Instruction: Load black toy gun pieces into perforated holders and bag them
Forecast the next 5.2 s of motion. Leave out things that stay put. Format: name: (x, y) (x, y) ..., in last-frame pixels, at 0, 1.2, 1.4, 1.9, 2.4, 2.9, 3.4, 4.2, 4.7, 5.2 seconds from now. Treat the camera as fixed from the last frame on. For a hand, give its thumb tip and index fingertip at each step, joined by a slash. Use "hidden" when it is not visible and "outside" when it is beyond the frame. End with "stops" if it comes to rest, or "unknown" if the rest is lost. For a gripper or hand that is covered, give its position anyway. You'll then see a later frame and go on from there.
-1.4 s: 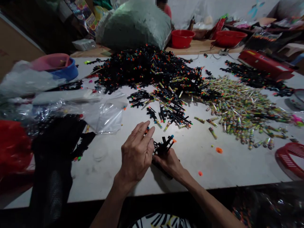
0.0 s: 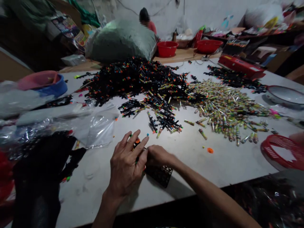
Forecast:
black perforated holder: (157, 172) (158, 167) (157, 167) (157, 169) (156, 170) (157, 169) (159, 170) (154, 170) (150, 166) (159, 174)
black toy gun: (152, 123) (154, 145) (157, 133) hidden hidden hidden hidden hidden hidden hidden
black toy gun: hidden hidden hidden hidden (152, 127) (148, 128) (159, 141) stops
black toy gun: hidden hidden hidden hidden hidden hidden (173, 126) (166, 149) (161, 156) hidden
black toy gun: hidden hidden hidden hidden hidden hidden hidden (174, 133) (174, 133) (167, 132)
right hand: (147, 155)/(146, 153) (159, 150)/(159, 149) (153, 146)/(153, 142) (147, 149)/(145, 147) (159, 126)/(161, 128) (150, 123)/(148, 124) (176, 137)/(173, 136) (169, 168)/(169, 164) (148, 169)/(148, 166) (159, 126)/(159, 126)

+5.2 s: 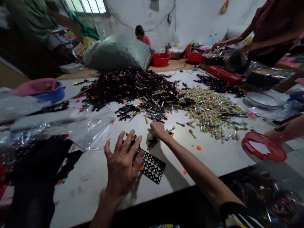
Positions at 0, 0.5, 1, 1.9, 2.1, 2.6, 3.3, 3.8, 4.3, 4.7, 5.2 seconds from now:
black perforated holder: (150, 167) (151, 165) (150, 161) (145, 162) (146, 162) (146, 161) (145, 160) (144, 163) (137, 154) stops
black toy gun: (159, 133) (157, 139) (160, 137) hidden hidden hidden hidden hidden hidden hidden hidden
black toy gun: hidden hidden hidden (157, 124) (165, 134) (158, 132) (158, 133) hidden hidden hidden hidden
black toy gun: hidden hidden hidden hidden hidden hidden hidden hidden (151, 112) (155, 127) (146, 131)
left hand: (140, 151)/(142, 137) (138, 153)/(144, 140) (137, 154)/(143, 140) (132, 150)/(140, 138) (133, 151)/(141, 138) (133, 151)/(141, 138) (133, 151)/(140, 138) (134, 151)/(141, 136) (126, 145)/(132, 131) stops
right hand: (153, 128)/(152, 129) (168, 151)/(166, 149) (151, 154)/(151, 151) (161, 127)/(159, 125) (162, 128)/(162, 126) (158, 148)/(156, 149) (152, 148)/(153, 145) (140, 152)/(137, 150) (155, 114)/(155, 114) (161, 137)/(157, 137) (150, 146)/(150, 143)

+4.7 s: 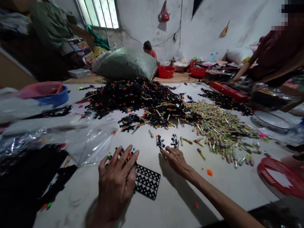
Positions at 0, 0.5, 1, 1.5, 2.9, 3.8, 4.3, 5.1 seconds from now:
black perforated holder: (144, 181) (144, 180) (138, 174) (143, 180) (146, 191) (147, 197) (147, 189) (148, 188)
black toy gun: (160, 142) (151, 147) (154, 169) (142, 170) hidden hidden hidden hidden
black toy gun: hidden hidden hidden hidden (167, 149) (144, 178) hidden hidden
left hand: (131, 169)/(139, 152) (131, 170)/(138, 153) (133, 169)/(139, 153) (137, 171)/(139, 151) (135, 173)/(142, 154) (138, 170)/(142, 154) (142, 171)/(146, 167) (139, 168)/(147, 156)
right hand: (167, 155)/(162, 154) (155, 166)/(155, 162) (143, 181)/(143, 177) (143, 168)/(140, 169) (170, 155)/(171, 154) (143, 178)/(144, 175) (157, 173)/(160, 173) (159, 147)/(157, 146)

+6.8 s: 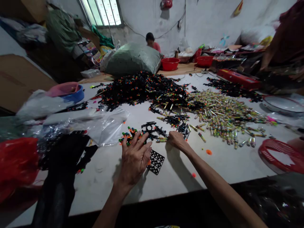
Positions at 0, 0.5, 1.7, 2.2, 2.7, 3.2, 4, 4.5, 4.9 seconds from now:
black perforated holder: (153, 160) (155, 158) (155, 155) (156, 155) (157, 156) (154, 155) (154, 155) (155, 154) (157, 153)
black toy gun: (162, 134) (157, 145) hidden hidden hidden hidden hidden hidden hidden
black toy gun: hidden hidden hidden hidden (179, 123) (171, 150) hidden hidden hidden
black toy gun: hidden hidden hidden hidden hidden hidden hidden (183, 134) (189, 144)
left hand: (150, 149)/(155, 142) (148, 149)/(154, 137) (148, 149)/(154, 138) (149, 146)/(153, 135) stops
right hand: (172, 137)/(171, 137) (151, 155)/(152, 153) (151, 147)/(154, 146) (172, 133)/(170, 130) (186, 124)/(183, 125) (160, 162)/(163, 159) (179, 120)/(176, 120) (191, 134)/(185, 131) (187, 153)/(191, 157)

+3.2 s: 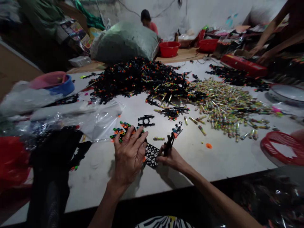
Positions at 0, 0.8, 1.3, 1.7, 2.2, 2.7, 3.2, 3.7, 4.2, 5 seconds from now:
black perforated holder: (149, 155) (149, 154) (151, 153) (153, 152) (150, 151) (150, 149) (155, 152) (156, 153) (156, 154) (154, 152)
black toy gun: hidden hidden (182, 127) (189, 138) (171, 144) (147, 152) hidden hidden hidden hidden
black toy gun: hidden hidden hidden hidden hidden hidden (162, 123) (155, 124) (159, 135) hidden
left hand: (144, 143)/(149, 132) (144, 143)/(149, 131) (143, 145)/(149, 132) (143, 144)/(149, 131) (142, 145)/(148, 133) (142, 145)/(147, 131) (151, 151)/(158, 139) (149, 149)/(157, 139) (148, 151)/(158, 138) (149, 149)/(154, 136)
right hand: (158, 158)/(160, 155) (178, 113)/(175, 113) (191, 127)/(184, 125) (186, 148)/(190, 151) (157, 156)/(159, 152) (150, 155)/(149, 151) (165, 125)/(164, 122) (165, 115)/(164, 117) (152, 145)/(153, 144) (186, 111)/(183, 112)

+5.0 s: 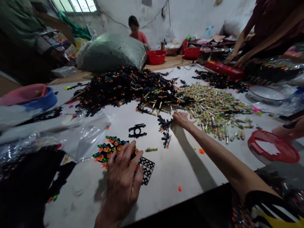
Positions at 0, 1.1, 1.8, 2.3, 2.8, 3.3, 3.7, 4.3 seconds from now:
black perforated holder: (144, 170) (141, 164) (143, 165) (144, 162) (143, 161) (142, 160) (145, 166) hidden
black toy gun: (170, 122) (139, 174) hidden hidden hidden hidden hidden hidden
black toy gun: (161, 122) (161, 122) (161, 120) (149, 165) hidden hidden hidden hidden
black toy gun: hidden hidden hidden hidden hidden (147, 116) (150, 152) (151, 146)
left hand: (139, 166)/(144, 151) (146, 169)/(144, 149) (141, 167)/(145, 149) (139, 167)/(144, 149) (142, 168)/(146, 151) (142, 167)/(147, 157) (139, 167)/(146, 157) (139, 168)/(146, 153)
right hand: (177, 117)/(175, 118) (149, 183)/(147, 181) (161, 120)/(159, 119) (145, 174)/(145, 171) unknown

